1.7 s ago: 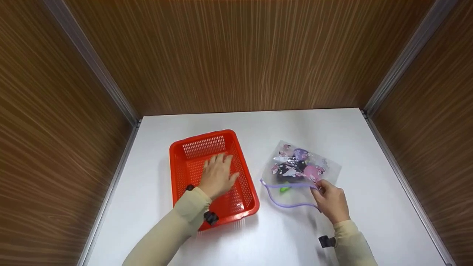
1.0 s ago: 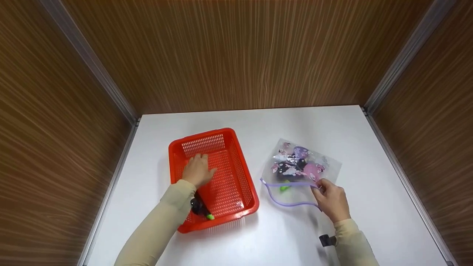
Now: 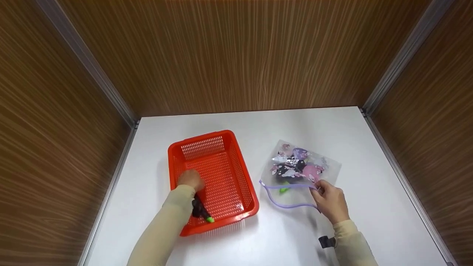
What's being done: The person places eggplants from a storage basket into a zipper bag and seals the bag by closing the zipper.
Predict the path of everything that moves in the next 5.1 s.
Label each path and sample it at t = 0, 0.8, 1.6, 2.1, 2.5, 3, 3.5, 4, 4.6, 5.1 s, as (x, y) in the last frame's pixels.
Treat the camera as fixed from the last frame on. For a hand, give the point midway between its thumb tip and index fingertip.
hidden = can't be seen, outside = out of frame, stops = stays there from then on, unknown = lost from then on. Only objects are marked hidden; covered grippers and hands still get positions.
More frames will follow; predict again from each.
dark purple eggplant with green stem: (200, 205) (201, 206) (205, 198) (204, 202) (205, 201) (204, 195) (206, 192) (207, 185) (205, 184) (207, 198)
left hand: (206, 180) (205, 187) (214, 179) (215, 188) (213, 193) (212, 196) (213, 194) (212, 184) (213, 178) (215, 178)

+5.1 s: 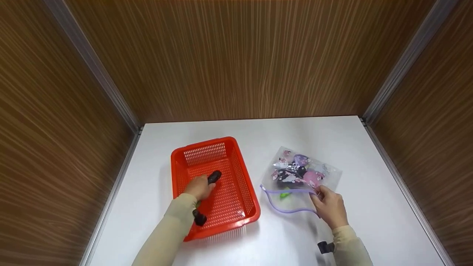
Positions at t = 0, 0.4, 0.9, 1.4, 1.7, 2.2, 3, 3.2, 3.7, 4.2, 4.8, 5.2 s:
dark purple eggplant with green stem: (211, 180) (211, 179) (212, 174) (224, 176) (233, 179) (252, 182) (282, 195) (284, 196) (289, 200) (293, 200) (297, 198) (296, 197)
left hand: (216, 182) (216, 179) (216, 175) (229, 175) (237, 178) (255, 183) (284, 195) (286, 197) (289, 201) (294, 200) (297, 199) (298, 198)
right hand: (316, 193) (315, 190) (311, 186) (309, 187) (308, 187) stops

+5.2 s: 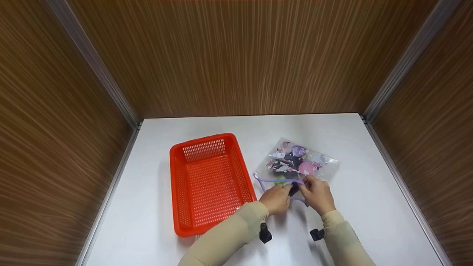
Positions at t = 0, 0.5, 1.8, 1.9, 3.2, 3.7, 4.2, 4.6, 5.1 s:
left hand: (295, 190) (296, 191) (299, 187) (298, 186) (297, 192) (298, 191) (291, 179) stops

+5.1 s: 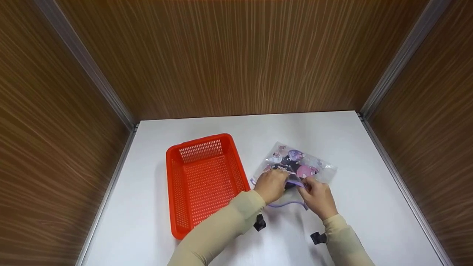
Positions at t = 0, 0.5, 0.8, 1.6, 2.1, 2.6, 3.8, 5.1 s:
dark purple eggplant with green stem: (290, 183) (290, 183) (290, 183) (282, 177) (284, 177) (290, 173) (307, 172) (312, 176)
clear printed zipper bag with purple seal: (292, 171) (292, 171) (291, 169) (288, 166) (290, 167) (295, 165) (303, 168) (309, 172)
left hand: (289, 180) (289, 177) (289, 172) (282, 163) (284, 165) (283, 167) (273, 174) (279, 170)
right hand: (304, 185) (303, 186) (303, 186) (301, 195) (300, 194) (316, 184) (346, 167) (345, 172)

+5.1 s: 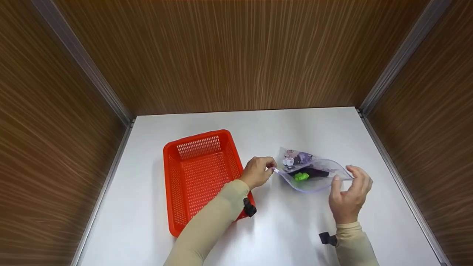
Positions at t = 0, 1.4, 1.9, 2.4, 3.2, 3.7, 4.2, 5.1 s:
clear printed zipper bag with purple seal: (309, 169) (318, 168) (315, 168) (314, 168) (315, 167) (314, 166) (309, 165) (298, 163)
left hand: (279, 167) (287, 172) (286, 175) (286, 176) (293, 175) (289, 174) (285, 172) (274, 166)
right hand: (345, 169) (290, 171) (292, 172) (294, 172) (296, 174) (300, 174) (308, 174) (324, 176)

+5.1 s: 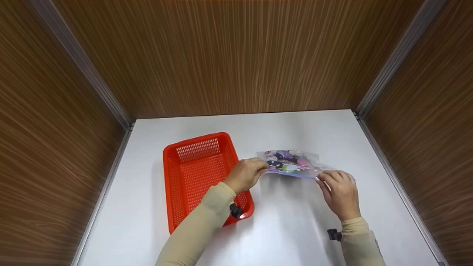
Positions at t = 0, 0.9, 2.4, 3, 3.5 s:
left hand: (272, 168) (262, 165) (270, 182) (281, 190) unknown
right hand: (321, 176) (332, 178) (340, 176) (338, 190) unknown

